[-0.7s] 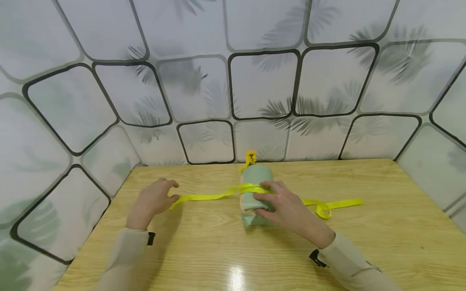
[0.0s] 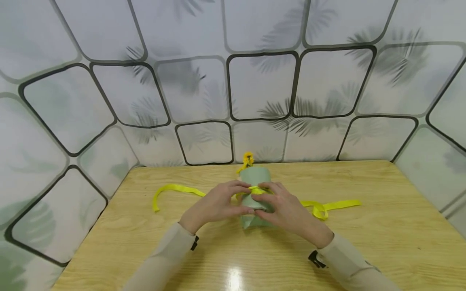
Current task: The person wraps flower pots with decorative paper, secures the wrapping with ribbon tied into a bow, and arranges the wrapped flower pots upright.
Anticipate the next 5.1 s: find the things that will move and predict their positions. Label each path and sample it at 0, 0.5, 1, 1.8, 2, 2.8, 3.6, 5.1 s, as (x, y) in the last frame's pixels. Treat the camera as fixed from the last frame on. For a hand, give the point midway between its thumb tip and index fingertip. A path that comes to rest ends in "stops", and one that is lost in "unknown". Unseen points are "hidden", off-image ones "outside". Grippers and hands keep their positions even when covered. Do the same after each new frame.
yellow ribbon: (256, 190) (260, 190) (260, 187) (262, 187) (263, 187) (269, 189) (267, 190) (267, 192)
left hand: (253, 201) (253, 201) (255, 196) (257, 187) (258, 187) (258, 187) (257, 187) (258, 205)
right hand: (253, 205) (266, 192) (269, 184) (266, 185) (267, 185) (272, 184) (276, 191) (283, 201)

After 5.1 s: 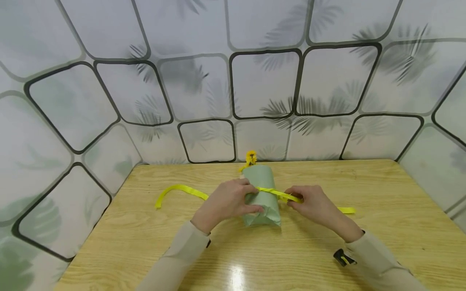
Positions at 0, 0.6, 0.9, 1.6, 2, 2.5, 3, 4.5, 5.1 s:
left hand: (260, 204) (257, 204) (254, 207) (251, 208) (252, 207) (252, 207) (252, 207) (252, 208) (250, 195)
right hand: (286, 200) (293, 201) (298, 202) (304, 186) (308, 179) (305, 184) (296, 203) (335, 182) (322, 187)

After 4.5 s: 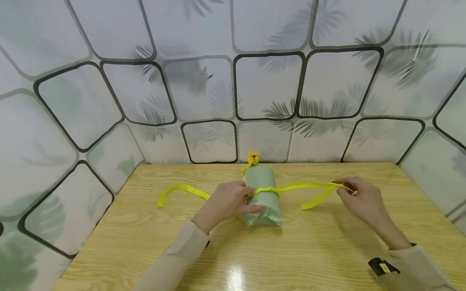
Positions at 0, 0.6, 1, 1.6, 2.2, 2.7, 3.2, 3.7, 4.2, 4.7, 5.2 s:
yellow ribbon: (271, 190) (267, 190) (266, 191) (264, 190) (263, 191) (263, 191) (263, 192) (264, 192) (262, 193) stops
left hand: (254, 208) (252, 195) (251, 194) (243, 196) (242, 198) (241, 198) (240, 202) (241, 199) (236, 201) (230, 209) (234, 192)
right hand: (337, 184) (323, 188) (285, 192) (292, 201) (291, 205) stops

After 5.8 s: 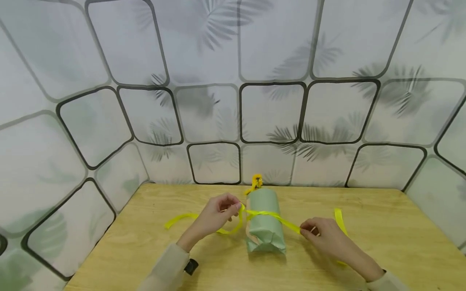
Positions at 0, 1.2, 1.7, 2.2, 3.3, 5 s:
yellow ribbon: (264, 213) (265, 212) (264, 212) (265, 212) (252, 209) (257, 210)
left hand: (241, 207) (249, 203) (249, 202) (250, 205) (250, 199) unknown
right hand: (298, 232) (347, 231) (337, 220) (298, 193) (253, 208) (265, 203)

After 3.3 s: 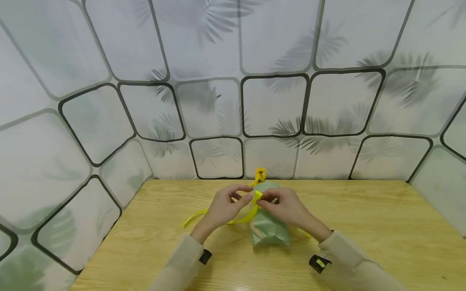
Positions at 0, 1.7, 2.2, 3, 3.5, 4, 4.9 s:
right hand: (257, 203) (268, 197) (266, 197) (267, 198) (268, 198) (265, 200) (263, 203)

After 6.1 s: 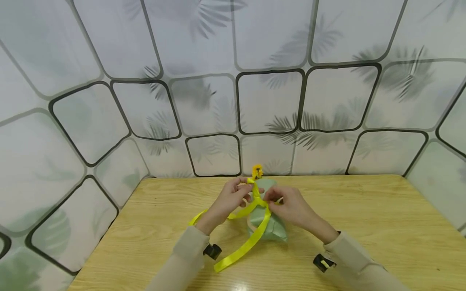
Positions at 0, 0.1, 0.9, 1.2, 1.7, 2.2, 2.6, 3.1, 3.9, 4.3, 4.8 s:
left hand: (253, 185) (253, 185) (259, 193) (257, 197) (261, 198) (262, 201) (264, 196) (265, 194) (265, 200) (262, 194) (261, 193)
right hand: (267, 202) (269, 204) (279, 203) (281, 200) (288, 201) (306, 197) (290, 195) (268, 198) (271, 198) (271, 201) (267, 198)

